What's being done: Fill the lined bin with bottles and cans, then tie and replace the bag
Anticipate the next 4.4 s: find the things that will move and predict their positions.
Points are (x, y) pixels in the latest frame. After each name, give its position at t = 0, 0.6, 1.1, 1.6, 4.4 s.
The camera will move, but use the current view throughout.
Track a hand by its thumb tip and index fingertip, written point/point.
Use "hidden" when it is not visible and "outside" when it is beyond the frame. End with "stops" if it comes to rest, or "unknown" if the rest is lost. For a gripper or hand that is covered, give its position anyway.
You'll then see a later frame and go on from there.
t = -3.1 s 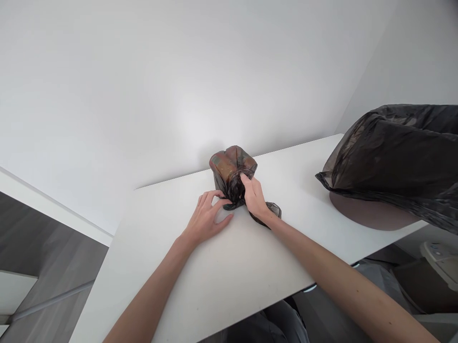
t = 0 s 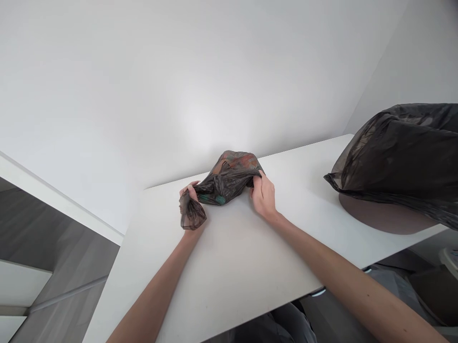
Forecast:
small translucent black plastic bag: (229, 177) (227, 183) (232, 206) (230, 219) (215, 244)
right hand: (257, 176)/(251, 183) (266, 187)/(257, 194) (274, 219)/(271, 235) (300, 226)/(284, 225) (306, 217)/(301, 220)

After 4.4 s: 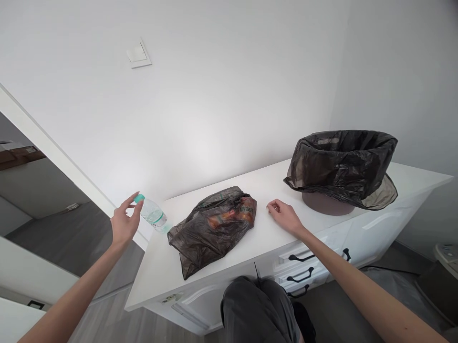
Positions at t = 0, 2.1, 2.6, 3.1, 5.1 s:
small translucent black plastic bag: (213, 227) hidden hidden hidden (195, 238)

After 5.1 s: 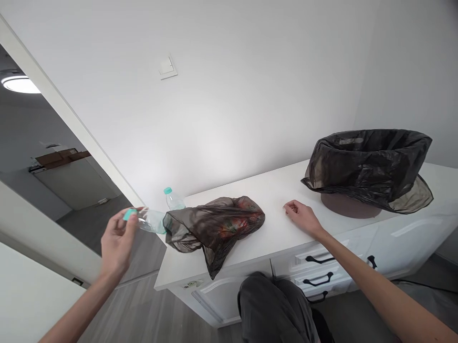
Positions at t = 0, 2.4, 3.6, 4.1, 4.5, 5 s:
small translucent black plastic bag: (216, 227) (220, 232) (252, 220) (258, 226) (254, 227) (254, 227)
clear bottle with teal cap: (150, 221) (169, 212) stops
orange soda can: hidden hidden hidden (209, 236) (204, 223) (200, 212)
left hand: (140, 213)/(139, 210) (221, 231)/(225, 221) unknown
right hand: (286, 207)/(286, 210) (286, 207)/(286, 210) (283, 201)/(284, 192) (284, 199)/(284, 192) (283, 201)/(285, 195) (283, 202)/(285, 196)

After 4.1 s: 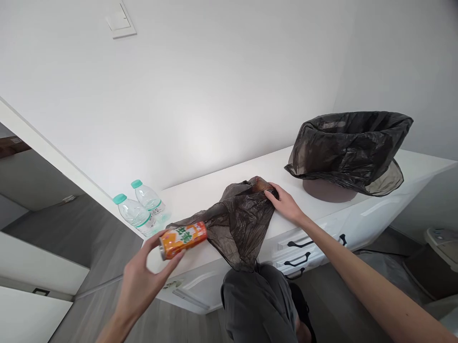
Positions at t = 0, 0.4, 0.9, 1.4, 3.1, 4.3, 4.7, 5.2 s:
small translucent black plastic bag: (240, 220) (235, 222) (236, 221) (234, 222) (235, 218) (237, 239) stops
orange soda can: (184, 238) (179, 223) (175, 210) stops
orange soda can: hidden hidden hidden hidden (251, 208) (167, 225) (169, 218) (164, 221)

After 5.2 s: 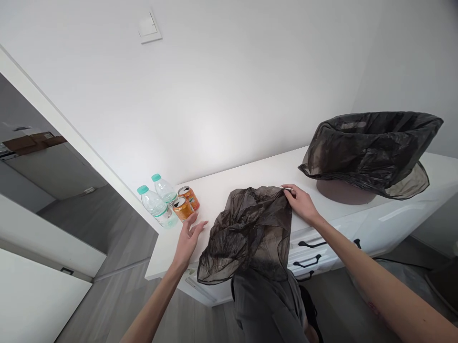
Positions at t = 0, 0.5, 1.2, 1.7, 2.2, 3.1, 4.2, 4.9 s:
small translucent black plastic bag: (249, 233) (249, 233) (257, 244) (259, 245) (244, 210) (248, 193) (255, 217) (242, 216)
left hand: (204, 222)/(200, 213) (194, 222)/(191, 219) (216, 244)/(214, 229) (223, 257)/(218, 246) (210, 258)/(215, 245) (265, 219)/(265, 199) (214, 251)/(233, 243) (279, 218)/(275, 197)
right hand: (285, 190)/(281, 188) (284, 191)/(280, 188) (295, 202)/(291, 202) (259, 212)/(254, 198) (270, 169)/(262, 158) (295, 190)/(295, 189) (309, 238)/(298, 215) (290, 204)/(292, 209)

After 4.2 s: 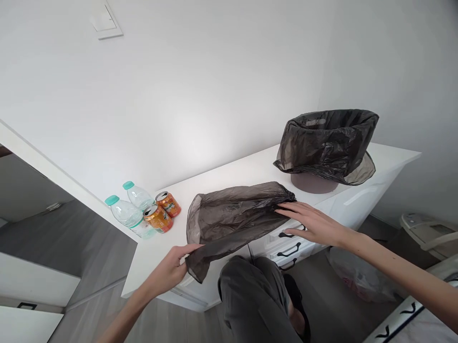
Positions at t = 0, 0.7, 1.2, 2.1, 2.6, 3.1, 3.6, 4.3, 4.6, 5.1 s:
small translucent black plastic bag: (235, 219) (223, 219) (234, 212) (227, 224) (223, 221) (229, 228) (230, 223) (231, 222) (227, 224) (229, 215)
left hand: (194, 259)/(214, 248) (256, 217)/(251, 197) (220, 206)/(217, 196) (246, 247)/(258, 236) (237, 255)/(231, 228) (220, 237)/(224, 241) (219, 230)/(226, 215) (219, 236)/(224, 220) (212, 239)/(217, 223) (200, 237)/(202, 223)
right hand: (286, 232)/(274, 211) (268, 201)/(270, 206) (273, 203)/(276, 212) (239, 217)/(233, 216) (221, 197)/(225, 197) (242, 237)/(239, 232) (230, 216)/(234, 220) (213, 232)/(216, 216) (216, 231)/(220, 216) (211, 230)/(217, 216)

